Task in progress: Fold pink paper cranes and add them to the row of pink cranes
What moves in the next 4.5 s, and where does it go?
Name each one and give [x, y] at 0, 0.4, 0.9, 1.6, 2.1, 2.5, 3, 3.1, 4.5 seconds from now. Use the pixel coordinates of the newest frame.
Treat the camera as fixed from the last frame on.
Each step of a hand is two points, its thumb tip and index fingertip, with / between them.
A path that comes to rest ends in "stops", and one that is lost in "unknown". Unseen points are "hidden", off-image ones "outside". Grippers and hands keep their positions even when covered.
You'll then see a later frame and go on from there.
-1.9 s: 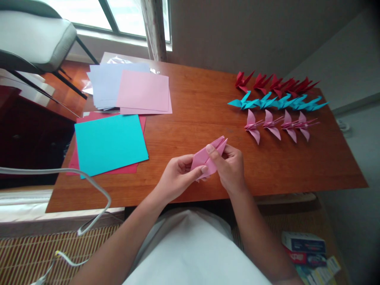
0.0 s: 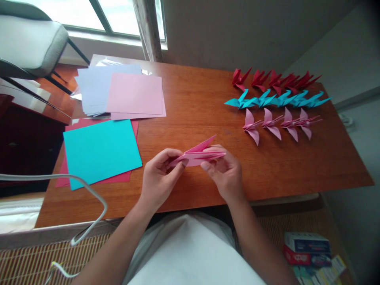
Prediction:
partly folded pink paper crane: [195, 156] [200, 161] [204, 168] [197, 167] [198, 162] [197, 160] [192, 152] [190, 152] [192, 156]
left hand: [190, 162]/[185, 159] [194, 170]/[193, 166] [195, 178]/[206, 170] [192, 175]/[196, 173] [197, 176]/[195, 162] [193, 172]/[192, 162] [187, 162]/[186, 147] [186, 162]/[187, 148] [194, 167]/[200, 162]
right hand: [201, 163]/[203, 153] [199, 170]/[196, 163] [207, 179]/[198, 177] [204, 176]/[203, 173] [203, 168]/[204, 166] [205, 169]/[204, 166] [189, 169]/[190, 163] [188, 169]/[188, 163] [195, 163]/[197, 154]

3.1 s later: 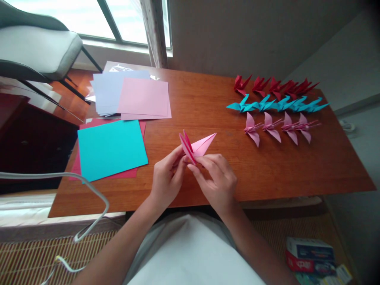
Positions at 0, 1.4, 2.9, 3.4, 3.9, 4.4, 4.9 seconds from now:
partly folded pink paper crane: [194, 150] [196, 154] [189, 155] [193, 161] [189, 160] [192, 155] [195, 157]
left hand: [190, 159]/[191, 147] [198, 164]/[203, 160] [186, 156]/[195, 162] [189, 159]/[191, 172] [188, 158]/[191, 167] [188, 156]/[193, 165] [200, 167]/[201, 166]
right hand: [192, 166]/[192, 160] [199, 161]/[201, 152] [203, 161]/[194, 158] [202, 167]/[189, 165] [196, 199]/[185, 167] [196, 159]/[194, 157] [193, 161]/[192, 160]

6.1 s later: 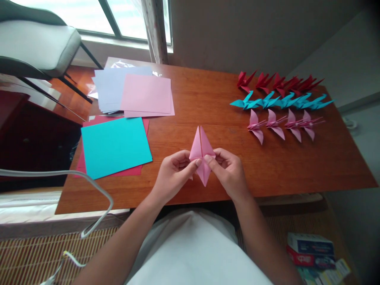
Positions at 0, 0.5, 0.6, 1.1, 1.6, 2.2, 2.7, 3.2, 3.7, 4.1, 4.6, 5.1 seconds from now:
partly folded pink paper crane: [202, 155] [200, 157] [201, 156] [201, 157] [201, 158] [199, 148] [205, 157] [205, 155] stops
left hand: [207, 164]/[200, 166] [204, 164]/[200, 167] [203, 162]/[202, 165] [201, 159]/[201, 166] [203, 161]/[200, 166] [197, 157]/[204, 155] [206, 162]/[207, 162] [194, 154]/[197, 153] [198, 155]/[201, 151] [200, 163]/[202, 162] [201, 162]/[203, 161] [200, 160]/[201, 160]
right hand: [205, 157]/[204, 162] [202, 162]/[206, 165] [206, 158]/[207, 164] [206, 158]/[207, 166] [206, 159]/[204, 165] [197, 163]/[193, 161] [208, 154]/[211, 146] [222, 150]/[223, 146] [208, 157]/[200, 152] [214, 163]/[206, 159] [213, 163]/[208, 161] [211, 159]/[208, 161]

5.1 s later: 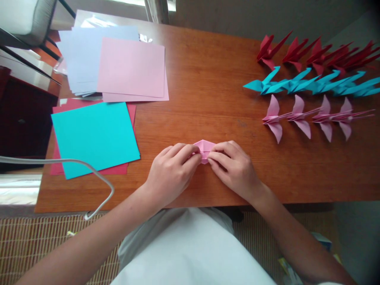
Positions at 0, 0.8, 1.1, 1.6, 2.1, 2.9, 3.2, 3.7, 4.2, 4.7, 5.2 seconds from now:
partly folded pink paper crane: [204, 151] [205, 151] [205, 150] [205, 150] [206, 151] [203, 150] [204, 155] [198, 158] stops
left hand: [197, 161]/[199, 159] [198, 155]/[198, 158] [200, 155]/[200, 156] [201, 154]/[200, 156] [194, 155]/[201, 154] [210, 187]/[207, 160] [203, 180]/[200, 156] [191, 169]/[198, 153] [189, 172]/[195, 165] [192, 170]/[195, 166] [191, 169]/[196, 167]
right hand: [211, 159]/[208, 161] [211, 154]/[211, 159] [211, 154]/[210, 160] [214, 158]/[210, 159] [223, 158]/[214, 159] [213, 151]/[201, 138] [212, 150]/[208, 149] [206, 165]/[201, 165] [206, 167]/[201, 163] [208, 166]/[204, 165] [207, 167]/[202, 167]

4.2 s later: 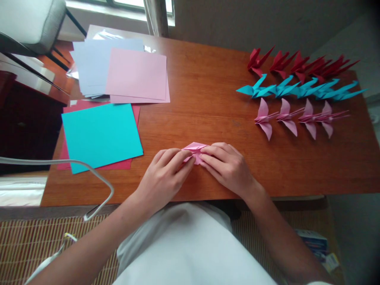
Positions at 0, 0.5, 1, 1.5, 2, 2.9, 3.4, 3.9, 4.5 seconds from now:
left hand: [188, 167]/[194, 160] [191, 165]/[194, 162] [190, 164]/[195, 162] [192, 157]/[193, 160] [194, 155]/[193, 157] stops
right hand: [204, 162]/[200, 159] [206, 162]/[202, 160] [205, 162]/[201, 163] [203, 157]/[201, 161] stops

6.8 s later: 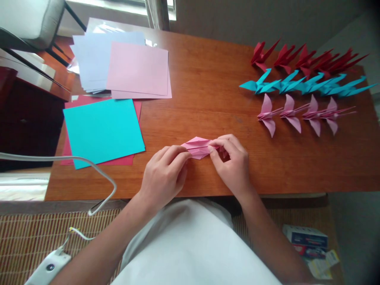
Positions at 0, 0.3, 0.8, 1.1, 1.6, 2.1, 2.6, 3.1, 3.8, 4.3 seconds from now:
partly folded pink paper crane: [198, 148] [198, 148] [198, 151] [197, 151] [198, 150] [198, 151] [198, 151] [199, 149] [203, 162] [203, 156]
left hand: [184, 162]/[193, 159] [188, 164]/[195, 159] [190, 165]/[195, 158] [190, 164]/[195, 159] [185, 161]/[191, 153] [185, 168]/[193, 154] [181, 170]/[191, 159] [184, 172]/[194, 161] [187, 173]/[204, 159] [203, 178]/[202, 151]
right hand: [213, 148]/[209, 148] [205, 150]/[198, 140] [203, 152]/[199, 148] [204, 154]/[200, 151] [204, 153]/[200, 150] [206, 154]/[200, 152] [203, 158]/[200, 149] [208, 155]/[205, 151] [204, 155]/[208, 167] [211, 155]/[207, 150]

